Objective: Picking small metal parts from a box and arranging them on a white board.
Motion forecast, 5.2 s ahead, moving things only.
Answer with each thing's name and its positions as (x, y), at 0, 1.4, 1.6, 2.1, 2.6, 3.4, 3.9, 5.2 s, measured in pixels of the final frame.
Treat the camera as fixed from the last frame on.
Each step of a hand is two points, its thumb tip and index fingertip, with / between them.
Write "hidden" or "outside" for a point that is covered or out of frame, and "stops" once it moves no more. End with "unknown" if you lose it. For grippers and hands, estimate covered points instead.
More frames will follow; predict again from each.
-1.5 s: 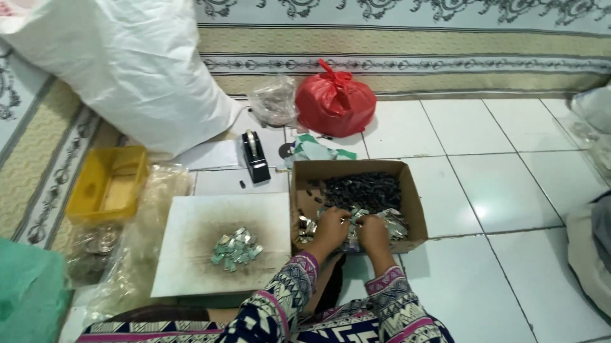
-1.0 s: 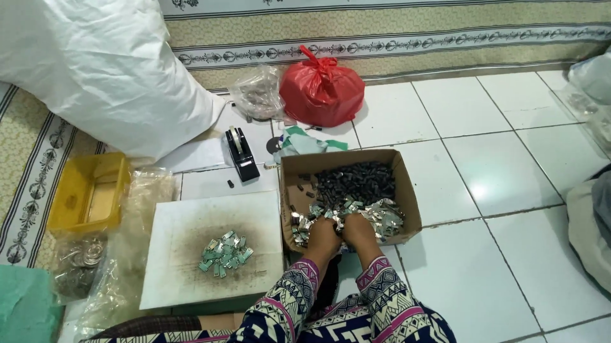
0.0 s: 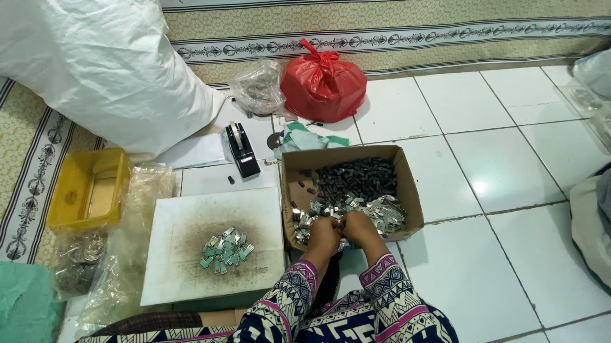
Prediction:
handful of small metal plates: (339, 222) (234, 245) (224, 244) (227, 242) hidden hidden hidden hidden
left hand: (340, 232)/(339, 231) (225, 244)/(226, 236) (214, 243)/(216, 236) (201, 243)/(205, 232) (218, 244)/(219, 235) (333, 222)/(337, 217) (331, 228)/(335, 224) (336, 210)/(339, 204)
right hand: (343, 235)/(342, 232) (239, 238)/(237, 232) (229, 240)/(226, 230) (244, 239)/(239, 231) (291, 218)/(289, 211) (356, 215)/(353, 210) (341, 229)/(342, 224) (346, 210)/(346, 205)

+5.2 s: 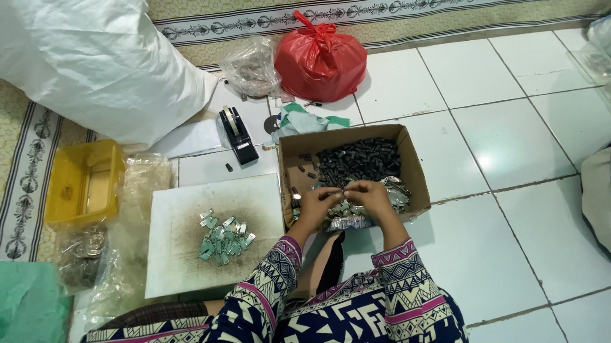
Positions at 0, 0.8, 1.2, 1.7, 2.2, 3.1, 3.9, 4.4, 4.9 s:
handful of small metal plates: (343, 202) (282, 216) (232, 228) (223, 224) hidden hidden hidden hidden hidden
left hand: (337, 195)/(340, 189) (279, 225)/(273, 210) (232, 237)/(226, 224) (208, 223)/(206, 212) (219, 227)/(221, 217) (340, 211)/(344, 204) (340, 205)/(345, 202) (338, 191)/(338, 186) (334, 192)/(333, 187)
right hand: (347, 195)/(347, 190) (288, 219)/(289, 204) (235, 233)/(238, 215) (231, 226)/(238, 202) (324, 183)/(333, 167) (351, 213)/(345, 202) (353, 207)/(351, 206) (352, 195)/(352, 191) (344, 193)/(345, 189)

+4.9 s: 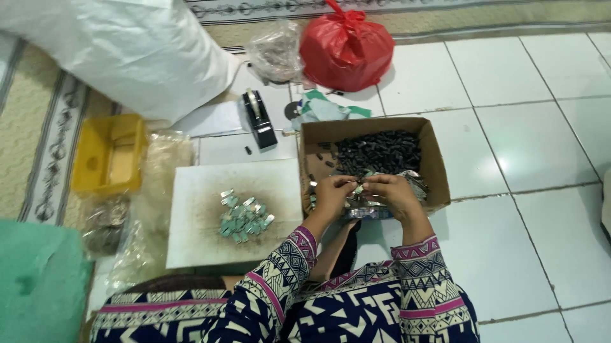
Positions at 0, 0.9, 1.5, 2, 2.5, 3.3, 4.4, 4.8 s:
handful of small metal plates: (358, 192) (252, 207) (248, 206) hidden hidden hidden hidden hidden
handful of small metal plates: hidden hidden hidden hidden hidden (359, 199) (367, 189) (366, 187)
left hand: (355, 184)/(353, 179) (238, 208)/(239, 200) (226, 205)/(231, 193) (261, 214)/(267, 211) (346, 205)/(353, 202) (353, 212)/(353, 204) (365, 192)/(364, 175) (363, 187)/(361, 174)
right hand: (365, 186)/(365, 182) (260, 206)/(259, 198) (261, 210)/(257, 198) (336, 188)/(333, 178) (376, 200)/(373, 193) (371, 206)/(369, 205) (368, 193)/(370, 185) (367, 193)/(369, 179)

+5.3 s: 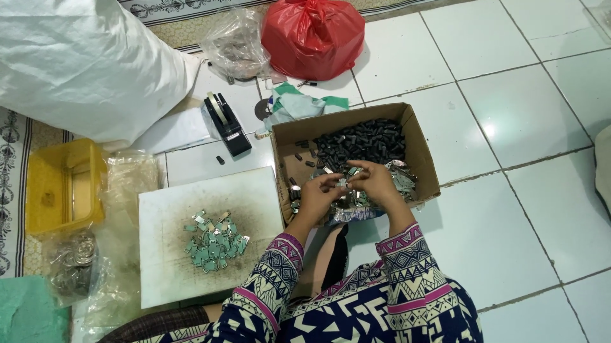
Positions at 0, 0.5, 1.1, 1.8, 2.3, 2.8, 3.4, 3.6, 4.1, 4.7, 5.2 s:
handful of small metal plates: (346, 182) (344, 181) (263, 228) (218, 229) hidden hidden hidden hidden hidden hidden hidden
left hand: (343, 189)/(339, 175) (344, 186)/(337, 171) (265, 237)/(257, 219) (203, 239)/(198, 224) (193, 243)/(191, 230) (279, 222)/(284, 215) (338, 213)/(341, 198) (338, 215)/(339, 196) (340, 213)/(337, 203) (336, 205)/(337, 203) (337, 201)/(340, 195)
right hand: (348, 188)/(350, 163) (347, 180)/(345, 157) (268, 227)/(264, 201) (240, 225)/(226, 212) (270, 209)/(261, 201) (361, 190)/(355, 182) (368, 198)/(368, 198) (364, 203)/(364, 192) (369, 194)/(369, 192) (381, 185)/(381, 185) (358, 201)/(355, 193)

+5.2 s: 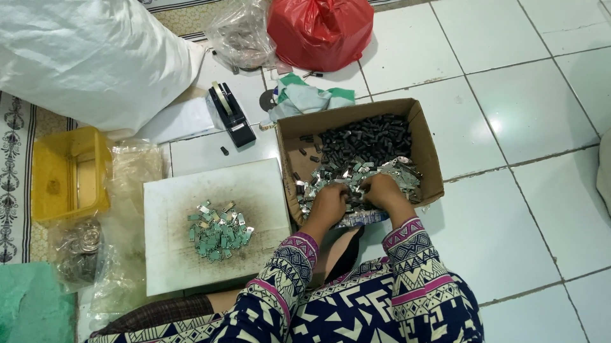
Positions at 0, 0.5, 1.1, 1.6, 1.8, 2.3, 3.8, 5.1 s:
handful of small metal plates: (354, 196) (351, 196) (351, 189) (352, 186) (352, 185) (353, 181) (228, 231) hidden
left hand: (345, 197)/(347, 191) (343, 204)/(347, 197) (343, 186)/(342, 181) (341, 181)/(341, 178) (343, 181)/(343, 178) (344, 177)/(342, 173) (212, 230)/(208, 213) (327, 204)/(327, 195)
right hand: (366, 197)/(363, 189) (361, 207)/(358, 200) (358, 191)/(358, 183) (360, 185)/(359, 180) (361, 186)/(358, 180) (366, 176)/(359, 171) (259, 229)/(240, 216) (350, 210)/(336, 193)

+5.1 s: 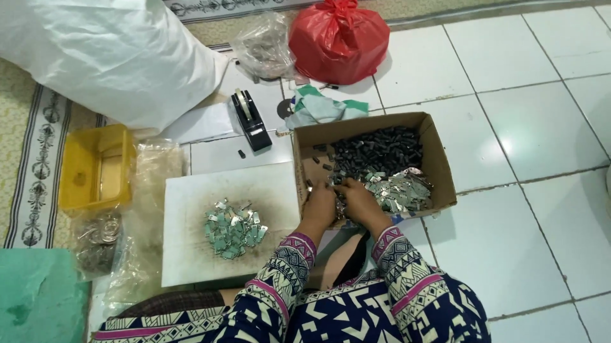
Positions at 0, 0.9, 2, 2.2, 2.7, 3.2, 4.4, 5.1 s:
handful of small metal plates: (339, 198) (342, 198) (342, 199) (342, 199) (345, 197) (349, 192) (254, 213) (231, 212)
left hand: (326, 200)/(327, 192) (335, 208)/(330, 204) (333, 210)/(332, 191) (328, 203)/(330, 192) (335, 194)/(335, 190) (338, 185)/(333, 179) (249, 217)/(244, 209) (210, 214)/(214, 201)
right hand: (347, 207)/(335, 190) (345, 204)/(346, 198) (346, 206)/(346, 195) (346, 209)/(347, 201) (356, 194)/(354, 189) (359, 190)/(356, 186) (260, 207)/(260, 199) (253, 206)/(244, 198)

